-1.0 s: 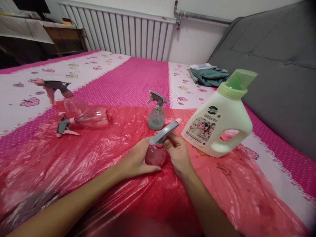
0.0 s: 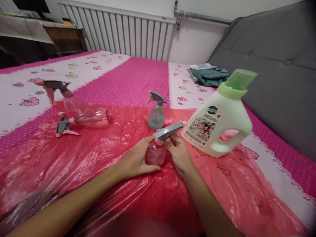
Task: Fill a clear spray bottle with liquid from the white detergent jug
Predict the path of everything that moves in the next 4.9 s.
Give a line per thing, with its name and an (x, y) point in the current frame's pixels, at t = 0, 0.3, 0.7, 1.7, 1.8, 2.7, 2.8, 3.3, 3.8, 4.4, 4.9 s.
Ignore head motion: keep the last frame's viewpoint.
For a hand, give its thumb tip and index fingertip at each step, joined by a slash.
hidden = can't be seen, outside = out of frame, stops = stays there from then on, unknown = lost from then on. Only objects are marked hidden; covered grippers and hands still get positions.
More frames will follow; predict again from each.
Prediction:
grey and pink trigger spray head: (167, 132) (168, 133) (166, 129) (164, 130) (164, 129) (167, 132) (167, 132) (169, 138) stops
right hand: (163, 137)/(155, 138) (162, 136)/(156, 136) (163, 136)/(156, 140) (163, 137)/(154, 141) (164, 136)/(153, 139) (160, 141)/(153, 136) (160, 141)/(153, 135) (156, 142)/(155, 133) stops

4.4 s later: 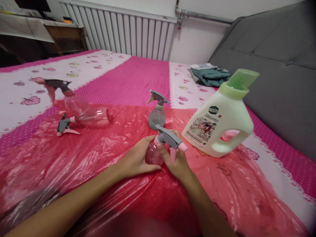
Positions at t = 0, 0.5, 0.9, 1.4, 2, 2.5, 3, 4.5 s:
left hand: (160, 167)/(160, 139) (160, 168)/(160, 140) (161, 168)/(160, 138) (160, 169)/(153, 130) (162, 167)/(159, 134) (161, 167)/(159, 133) (161, 170)/(154, 135) (161, 168)/(160, 138)
right hand: (157, 143)/(154, 138) (158, 142)/(154, 138) (156, 143)/(154, 138) (154, 142)/(154, 138) (155, 142)/(155, 134) (162, 141)/(155, 131) (158, 145)/(157, 137) (155, 142)/(161, 135)

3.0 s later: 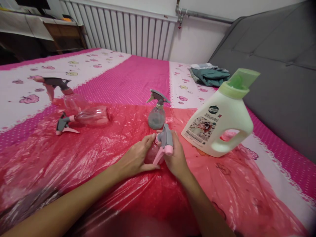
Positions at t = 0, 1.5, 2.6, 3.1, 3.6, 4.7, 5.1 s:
grey and pink trigger spray head: (166, 138) (164, 137) (163, 135) (165, 131) (165, 131) (165, 129) (164, 134)
left hand: (161, 169)/(154, 134) (160, 167)/(160, 137) (161, 167)/(157, 134) (161, 168)/(156, 136) (161, 168)/(157, 135) (162, 169)/(157, 136) (160, 168)/(155, 134)
right hand: (158, 145)/(156, 136) (155, 141)/(161, 135) (155, 143)/(157, 136) (158, 141)/(159, 138) (156, 141)/(159, 138) (163, 138)/(159, 136) (162, 139)/(158, 137)

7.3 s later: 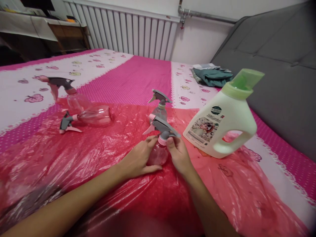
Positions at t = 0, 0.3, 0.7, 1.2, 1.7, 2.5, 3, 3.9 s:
grey and pink trigger spray head: (164, 128) (163, 130) (163, 129) (164, 129) (165, 126) (165, 128) (171, 130) (166, 129)
left hand: (163, 169)/(162, 137) (163, 168)/(162, 137) (163, 168)/(163, 138) (163, 167)/(163, 139) (163, 167)/(163, 138) (163, 167)/(163, 136) (163, 169)/(156, 133) (163, 170)/(162, 136)
right hand: (164, 138)/(157, 138) (163, 139)/(159, 136) (164, 138)/(159, 137) (159, 140)/(161, 137) (164, 138)/(158, 133) (160, 139)/(163, 138) (164, 140)/(163, 133) (159, 142)/(172, 132)

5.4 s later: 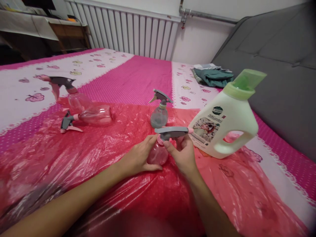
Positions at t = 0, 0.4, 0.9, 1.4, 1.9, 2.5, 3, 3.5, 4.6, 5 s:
grey and pink trigger spray head: (173, 132) (172, 133) (173, 135) (172, 133) (166, 143) (170, 130) (168, 140) (170, 134) (168, 134) (168, 133)
left hand: (163, 169)/(163, 137) (162, 168)/(163, 136) (162, 168)/(163, 139) (163, 168)/(164, 138) (161, 166)/(162, 142) (163, 168)/(165, 140) (163, 167)/(164, 138) (161, 165)/(162, 137) (152, 152)/(157, 137) (155, 156)/(160, 136)
right hand: (162, 140)/(168, 134) (160, 140)/(164, 132) (160, 141)/(164, 135) (162, 138)/(165, 133) (163, 144)/(159, 137) (163, 138)/(163, 131) (164, 141)/(162, 134) (160, 140)/(159, 134) (162, 145)/(160, 129) (157, 153)/(160, 134)

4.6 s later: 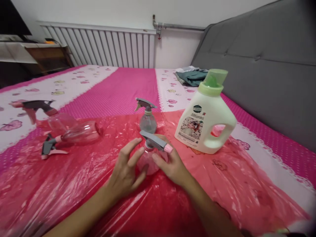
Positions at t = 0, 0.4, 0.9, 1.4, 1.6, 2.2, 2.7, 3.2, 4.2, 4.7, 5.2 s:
grey and pink trigger spray head: (155, 142) (155, 140) (160, 143) (162, 145) (161, 146) (156, 144) (153, 143) (154, 144) (153, 140) (151, 138) (155, 136)
left hand: (143, 163)/(143, 147) (146, 167)/(147, 145) (146, 166)/(149, 147) (148, 168)/(152, 148) (147, 169)/(151, 147) (154, 172)/(152, 145) (154, 173)/(147, 143) (154, 172)/(149, 144) (155, 173)/(151, 145) stops
right hand: (150, 154)/(147, 138) (148, 162)/(148, 142) (150, 156)/(151, 146) (155, 154)/(151, 144) (151, 155)/(153, 146) (149, 151)/(153, 145) (152, 150)/(153, 143) (151, 152)/(149, 144) (148, 154)/(152, 142) stops

